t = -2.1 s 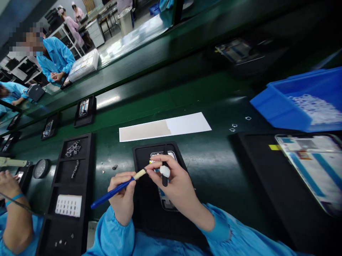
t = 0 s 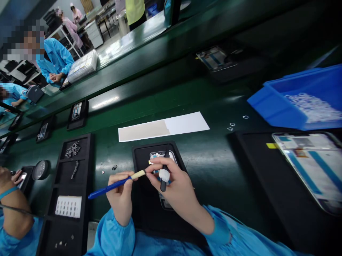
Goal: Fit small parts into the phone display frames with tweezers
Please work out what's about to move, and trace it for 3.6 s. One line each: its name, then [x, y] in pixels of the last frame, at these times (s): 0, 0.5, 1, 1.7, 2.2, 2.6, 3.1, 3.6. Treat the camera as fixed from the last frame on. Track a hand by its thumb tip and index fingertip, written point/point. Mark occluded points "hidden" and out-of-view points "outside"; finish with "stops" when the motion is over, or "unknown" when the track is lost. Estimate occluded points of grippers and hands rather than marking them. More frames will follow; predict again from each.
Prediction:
blue stick tool with cream tip: [117, 184] [123, 174] [122, 171] [141, 154] [151, 148] [153, 148] [156, 148] [161, 148]
black tweezers with white pad: [164, 175] [167, 172] outside [206, 182] [197, 183] stops
left hand: [129, 177]/[127, 178] [131, 172]/[131, 172] [132, 169]/[128, 167] [153, 154]/[152, 152] [162, 149]/[161, 147] [164, 149]/[163, 147] [167, 149]/[165, 147] [171, 150]/[170, 148]
right hand: [150, 170]/[149, 162] [156, 171]/[155, 163] outside [194, 181]/[190, 172] [196, 188]/[183, 174] stops

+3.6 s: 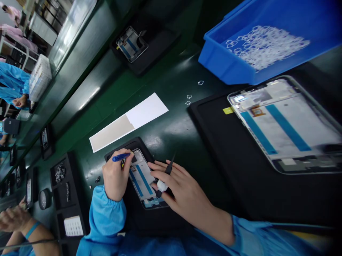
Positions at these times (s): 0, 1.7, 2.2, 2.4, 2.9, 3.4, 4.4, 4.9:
blue stick tool with cream tip: [122, 156] [145, 173] [149, 183] [149, 182] [149, 182] [149, 181] [131, 205] [68, 157]
black tweezers with white pad: [165, 179] hidden [142, 141] [146, 144] [145, 147] [143, 157] [144, 135] [184, 158]
black tray: [147, 185] [147, 185] [147, 185] [147, 185] [147, 185] [147, 185] [154, 189] [95, 138]
phone display frame with blue strips: [146, 178] [146, 178] [146, 178] [146, 178] [146, 178] [146, 178] [151, 179] [95, 133]
left hand: [131, 155]/[131, 152] [124, 165]/[129, 154] [131, 171]/[133, 161] [131, 171]/[133, 161] [130, 171]/[133, 161] [132, 171]/[133, 161] [131, 202]/[123, 185] [77, 156]/[76, 152]

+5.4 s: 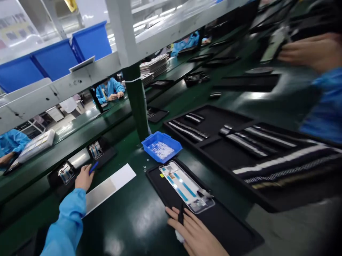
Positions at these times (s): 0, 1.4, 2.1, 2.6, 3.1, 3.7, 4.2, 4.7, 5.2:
blue stick tool with cream tip: [94, 168] outside outside outside outside outside outside outside [83, 255]
black tweezers with white pad: [181, 222] [136, 230] [119, 211] [114, 215] [116, 216] [118, 215] [119, 215] [114, 220] [113, 231]
black tray: [64, 178] outside stops
phone display frame with blue strips: [65, 173] outside stops
black tray: [198, 206] outside outside stops
phone display frame with blue strips: [185, 186] [123, 250] outside stops
tiny dark component: hidden hidden hidden hidden hidden hidden hidden [87, 252] [103, 244]
left hand: [92, 171]/[91, 165] outside outside unknown
right hand: [191, 236]/[166, 221] [135, 231]/[125, 222] [120, 217]/[111, 217] [118, 221]/[109, 219] [121, 221]/[110, 222] [119, 223]/[111, 222] [118, 225]/[112, 222] [107, 232]/[104, 228] [103, 242]/[100, 238]

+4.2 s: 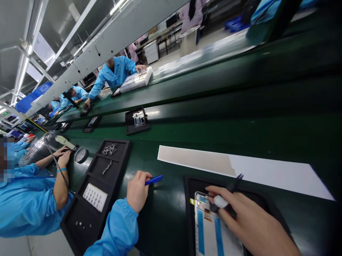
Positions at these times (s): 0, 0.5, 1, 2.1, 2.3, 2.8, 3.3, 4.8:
blue stick tool with cream tip: [153, 181] [153, 181] [174, 188] [179, 195] [178, 197] [189, 203] [184, 198] [180, 188]
black tweezers with white pad: [226, 195] [238, 202] [242, 215] [241, 213] [243, 213] [262, 225] [255, 215] [257, 214]
tiny dark component: hidden [177, 188] [208, 205] [213, 209] [213, 209] [214, 210] [218, 210] [224, 216]
left hand: [144, 182]/[151, 179] [176, 186]/[175, 183] [210, 204]/[194, 194] [212, 210]/[201, 206] [215, 209]/[201, 206] [216, 207]/[210, 207] [220, 208]/[207, 211] [196, 189]/[186, 191]
right hand: [220, 202]/[205, 190] [217, 201]/[209, 192] [215, 207]/[209, 199] [221, 209]/[217, 196] [221, 208]/[219, 197] [219, 211]/[226, 202] [224, 214]/[230, 201] [229, 214]/[229, 200]

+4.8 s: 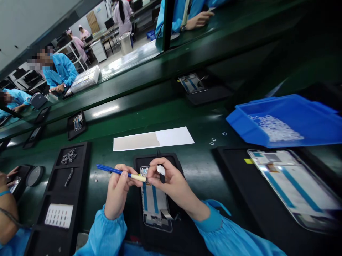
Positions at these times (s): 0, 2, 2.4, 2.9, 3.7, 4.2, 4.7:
blue stick tool with cream tip: [121, 173] [121, 168] [137, 168] [144, 164] [149, 164] [151, 165] [150, 167]
black tweezers with white pad: [161, 170] [222, 184] [175, 168] stops
tiny dark component: [147, 180] [146, 174] [154, 168] hidden hidden hidden hidden
left hand: [129, 169]/[127, 172] [127, 166]/[120, 164] [146, 167]/[144, 164] [152, 165]/[152, 163] [157, 165]/[158, 163] stops
right hand: [148, 177]/[150, 167] [214, 180]/[208, 171] [174, 174]/[162, 165] [170, 176]/[162, 166] stops

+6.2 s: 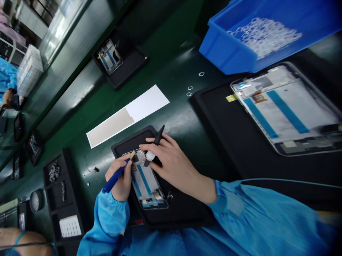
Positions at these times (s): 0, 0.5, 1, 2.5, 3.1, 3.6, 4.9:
blue stick tool with cream tip: [118, 174] [112, 158] [118, 167] [109, 158] [107, 158] [106, 161] [109, 167]
black tweezers with white pad: [154, 147] [153, 148] [153, 148] [153, 148] [153, 148] [152, 148] [163, 150]
left hand: [129, 162]/[126, 165] [124, 155]/[120, 153] [130, 158]/[128, 159] [120, 154]/[114, 155] [114, 156]/[108, 156] [112, 160]/[106, 158] [113, 163]/[109, 162]

